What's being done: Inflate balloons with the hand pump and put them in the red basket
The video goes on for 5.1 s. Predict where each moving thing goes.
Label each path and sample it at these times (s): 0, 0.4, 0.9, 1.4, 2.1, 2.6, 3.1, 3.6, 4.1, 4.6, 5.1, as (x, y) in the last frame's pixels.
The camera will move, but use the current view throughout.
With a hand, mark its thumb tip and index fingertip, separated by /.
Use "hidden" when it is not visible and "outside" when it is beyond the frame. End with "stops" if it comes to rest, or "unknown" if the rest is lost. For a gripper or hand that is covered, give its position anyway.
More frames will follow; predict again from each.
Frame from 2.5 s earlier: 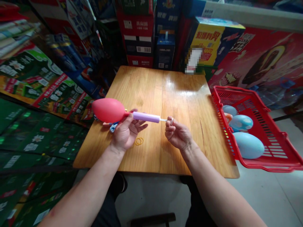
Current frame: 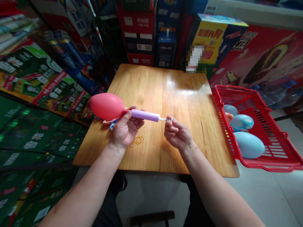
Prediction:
red balloon: (107, 107) (113, 108) (101, 108) (107, 106) (102, 106) (113, 108) (113, 108) (95, 104) (106, 105) (112, 106) (113, 105)
purple hand pump: (145, 115) (151, 118) (143, 114) (143, 115) (141, 114) (148, 118) (149, 119) (137, 112) (144, 116) (148, 118) (149, 119)
left hand: (129, 109)/(134, 107) (137, 113)/(140, 111) (129, 109)/(133, 107) (128, 109)/(131, 108) (127, 110)/(131, 107) (135, 113)/(139, 111) (135, 113)/(139, 111) (125, 109)/(129, 107) (128, 109)/(132, 108) (135, 112)/(139, 111) (134, 112)/(139, 111)
right hand: (169, 119)/(171, 117) (166, 120)/(167, 119) (171, 118)/(173, 117) (171, 118)/(172, 117) (172, 118)/(173, 117) (165, 121)/(165, 120) (166, 121)/(166, 120) (171, 118)/(173, 117) (171, 118)/(171, 117) (165, 121)/(165, 120) (166, 121)/(166, 120)

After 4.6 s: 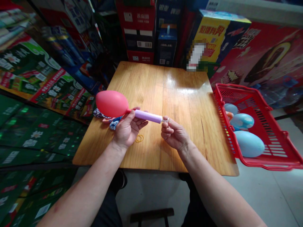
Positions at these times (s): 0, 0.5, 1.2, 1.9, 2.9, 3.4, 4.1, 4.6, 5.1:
red balloon: (112, 103) (113, 103) (113, 104) (112, 105) (98, 101) (111, 105) (111, 106) (108, 105) (103, 107)
purple hand pump: (148, 117) (150, 118) (149, 117) (149, 116) (137, 111) (147, 118) (149, 117) (148, 117) (143, 115)
left hand: (135, 111)/(139, 109) (134, 110)/(139, 109) (135, 111)/(140, 109) (135, 112)/(140, 110) (125, 107)/(129, 106) (134, 111)/(138, 110) (134, 110)/(138, 109) (135, 112)/(139, 110) (128, 108)/(133, 107)
right hand: (165, 119)/(165, 118) (166, 119)/(167, 119) (166, 119)/(166, 118) (165, 119)/(165, 118) (171, 116)/(172, 116) (165, 119)/(165, 119) (166, 118)/(167, 118) (165, 120)/(166, 119) (169, 118)/(170, 118)

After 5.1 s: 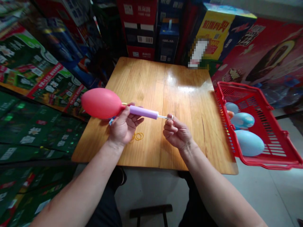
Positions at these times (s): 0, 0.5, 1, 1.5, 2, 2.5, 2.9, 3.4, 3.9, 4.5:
red balloon: (102, 103) (105, 99) (108, 103) (111, 103) (91, 100) (111, 103) (111, 102) (93, 98) (115, 101) (110, 101)
purple hand pump: (143, 112) (144, 113) (149, 115) (146, 116) (136, 109) (149, 115) (149, 117) (136, 109) (147, 115) (148, 116)
left hand: (128, 106)/(133, 105) (128, 106)/(132, 105) (135, 110)/(139, 108) (131, 108)/(136, 107) (126, 105)/(130, 104) (133, 108)/(138, 107) (134, 109)/(137, 108) (125, 105)/(129, 103) (132, 108)/(136, 107) (133, 109)/(138, 108)
right hand: (170, 116)/(171, 116) (170, 116)/(170, 116) (165, 119)/(165, 118) (165, 119)/(166, 118) (172, 115)/(173, 114) (167, 117)/(167, 116) (167, 118)/(167, 117) (173, 115)/(174, 114) (168, 118)/(167, 117) (167, 118)/(166, 118)

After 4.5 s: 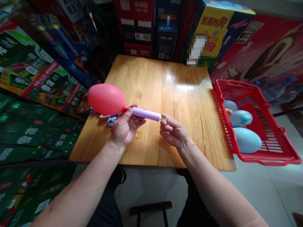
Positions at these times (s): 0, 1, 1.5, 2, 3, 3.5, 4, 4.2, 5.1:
red balloon: (107, 99) (98, 103) (105, 101) (103, 101) (86, 100) (107, 100) (103, 100) (107, 100) (87, 95)
purple hand pump: (146, 114) (141, 112) (147, 113) (146, 113) (133, 107) (146, 114) (147, 114) (146, 114) (133, 107)
left hand: (131, 107)/(135, 106) (126, 104)/(130, 104) (130, 106)/(135, 105) (132, 108)/(137, 106) (123, 103)/(126, 102) (132, 107)/(136, 106) (133, 109)/(137, 107) (131, 107)/(135, 106) (120, 103)/(125, 101)
right hand: (165, 116)/(164, 116) (168, 114)/(169, 114) (167, 115)/(167, 114) (162, 117)/(163, 116) (170, 114)/(171, 113) (165, 115)/(164, 115) (164, 116)/(164, 116) (165, 116)/(165, 115) (171, 113)/(172, 113)

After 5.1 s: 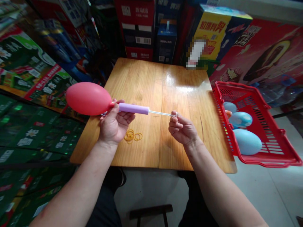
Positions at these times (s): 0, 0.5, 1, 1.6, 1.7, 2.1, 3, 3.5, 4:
red balloon: (89, 98) (107, 100) (105, 103) (107, 99) (102, 108) (107, 105) (106, 103) (103, 105) (90, 101)
purple hand pump: (134, 109) (145, 115) (146, 116) (146, 116) (147, 116) (148, 118) (147, 116) (145, 118) (135, 111)
left hand: (122, 105)/(126, 104) (129, 107)/(132, 107) (133, 110)/(137, 109) (133, 110)/(138, 109) (133, 110)/(137, 109) (129, 109)/(134, 107) (134, 111)/(138, 110) (130, 110)/(134, 108) (123, 106)/(127, 105)
right hand: (171, 115)/(172, 115) (168, 117)/(167, 116) (162, 119)/(163, 119) (163, 121)/(163, 119) (164, 119)/(164, 118) (168, 118)/(169, 117) (164, 120)/(164, 119) (164, 119)/(165, 118) (169, 116)/(170, 116)

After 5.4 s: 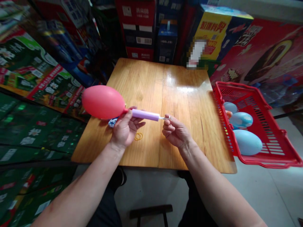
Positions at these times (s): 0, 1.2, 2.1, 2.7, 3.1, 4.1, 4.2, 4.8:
red balloon: (104, 102) (91, 97) (112, 97) (109, 100) (87, 98) (88, 106) (85, 113) (85, 111)
purple hand pump: (145, 115) (135, 110) (145, 117) (145, 116) (135, 109) (140, 127) (138, 127) (135, 129)
left hand: (129, 109)/(133, 107) (123, 105)/(128, 105) (132, 109)/(137, 109) (132, 109)/(135, 107) (123, 105)/(126, 103) (122, 119)/(128, 116) (123, 121)/(127, 117) (119, 123)/(124, 119)
right hand: (168, 116)/(168, 116) (171, 115)/(171, 115) (164, 120)/(161, 119) (165, 119)/(162, 119) (173, 115)/(170, 114) (163, 130)/(160, 127) (161, 131)/(158, 129) (158, 132)/(155, 129)

